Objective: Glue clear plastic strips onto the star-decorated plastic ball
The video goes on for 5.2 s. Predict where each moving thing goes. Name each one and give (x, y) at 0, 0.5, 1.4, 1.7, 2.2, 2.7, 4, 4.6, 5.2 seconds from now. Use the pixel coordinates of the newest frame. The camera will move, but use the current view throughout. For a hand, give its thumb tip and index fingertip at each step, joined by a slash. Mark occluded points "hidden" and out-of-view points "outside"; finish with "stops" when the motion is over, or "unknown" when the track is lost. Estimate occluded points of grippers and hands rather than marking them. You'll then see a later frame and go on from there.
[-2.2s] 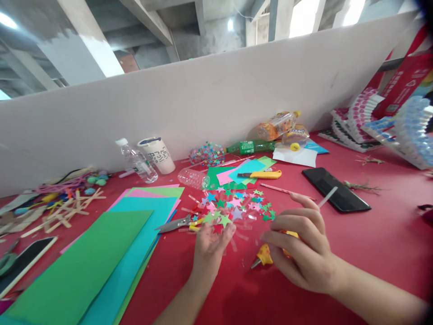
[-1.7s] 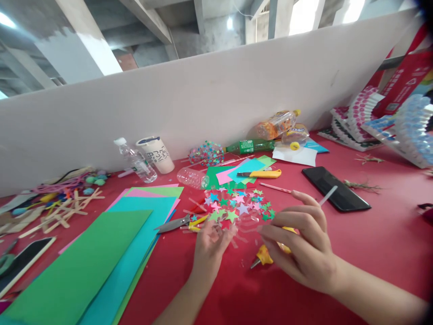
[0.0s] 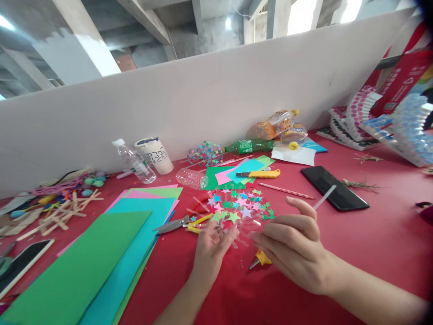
right hand: (265, 240)/(254, 240) (269, 237)/(255, 230) (259, 240)/(249, 232) (258, 240)/(253, 235) (257, 241)/(250, 229) (267, 237)/(262, 240) (254, 244)/(248, 237) (262, 244)/(254, 249) (261, 244)/(258, 243)

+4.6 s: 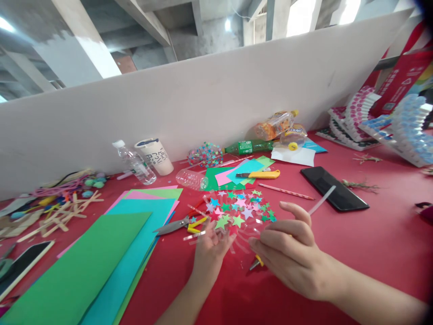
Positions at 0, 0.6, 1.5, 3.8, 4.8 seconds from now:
left hand: (235, 228)/(221, 227) (235, 227)/(223, 232) (233, 231)/(217, 218) (222, 230)/(212, 220) (231, 228)/(218, 217)
right hand: (262, 245)/(254, 250) (261, 245)/(258, 244) (257, 244)/(255, 240) (269, 240)/(258, 244) (254, 242)/(244, 237)

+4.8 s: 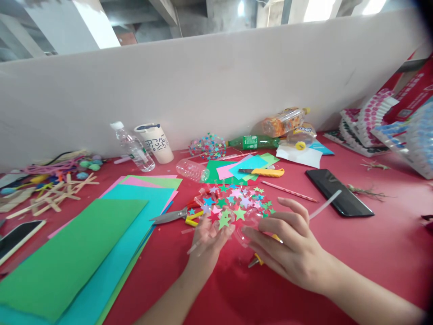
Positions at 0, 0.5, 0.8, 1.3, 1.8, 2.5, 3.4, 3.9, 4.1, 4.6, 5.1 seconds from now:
star-decorated clear plastic strip ball: (232, 215) (235, 214) (240, 218) (232, 214) (234, 213) stops
left hand: (232, 224)/(217, 211) (228, 226)/(214, 215) (234, 242)/(228, 232) (229, 224)/(214, 217) (230, 221)/(216, 214) (230, 227)/(215, 215) (233, 225)/(219, 215) stops
right hand: (256, 241)/(247, 235) (264, 241)/(252, 237) (269, 251)/(256, 251) (269, 243)/(258, 237) (267, 249)/(255, 247) (260, 242)/(256, 237) (268, 246)/(260, 249) (261, 246)/(254, 245) (266, 247)/(258, 250) (253, 248)/(247, 239) (262, 248)/(251, 249)

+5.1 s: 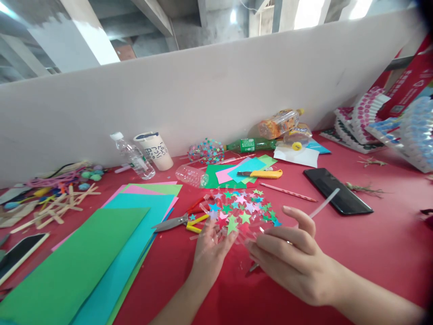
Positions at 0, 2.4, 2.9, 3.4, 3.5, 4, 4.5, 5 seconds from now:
right hand: (262, 251)/(251, 252) (266, 243)/(261, 249) (259, 250)/(256, 246) (272, 248)/(265, 244) (279, 237)/(271, 241) (271, 245)/(261, 244) (263, 249)/(254, 242) (259, 248)/(250, 245)

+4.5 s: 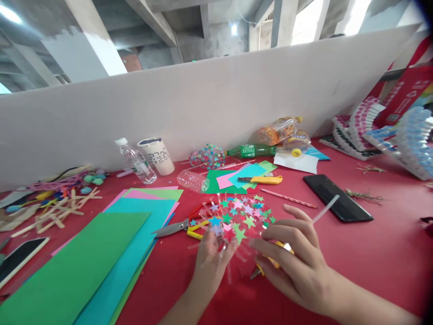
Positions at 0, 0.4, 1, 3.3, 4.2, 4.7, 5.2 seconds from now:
left hand: (230, 246)/(227, 242) (229, 237)/(226, 237) (235, 242)/(227, 233) (230, 244)/(225, 239) (235, 234)/(226, 235) (229, 242)/(221, 234) (231, 243)/(222, 238)
right hand: (264, 255)/(254, 248) (260, 254)/(251, 251) (268, 259)/(256, 262) (271, 248)/(263, 249) (257, 258)/(247, 258) (260, 249)/(251, 241) (275, 253)/(260, 252)

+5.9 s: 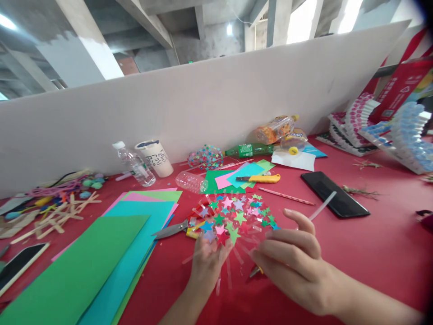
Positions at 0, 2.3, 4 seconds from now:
left hand: (228, 242)/(223, 233) (223, 244)/(220, 248) (229, 242)/(226, 241)
right hand: (264, 256)/(259, 266) (262, 251)/(255, 248) (262, 259)/(252, 261)

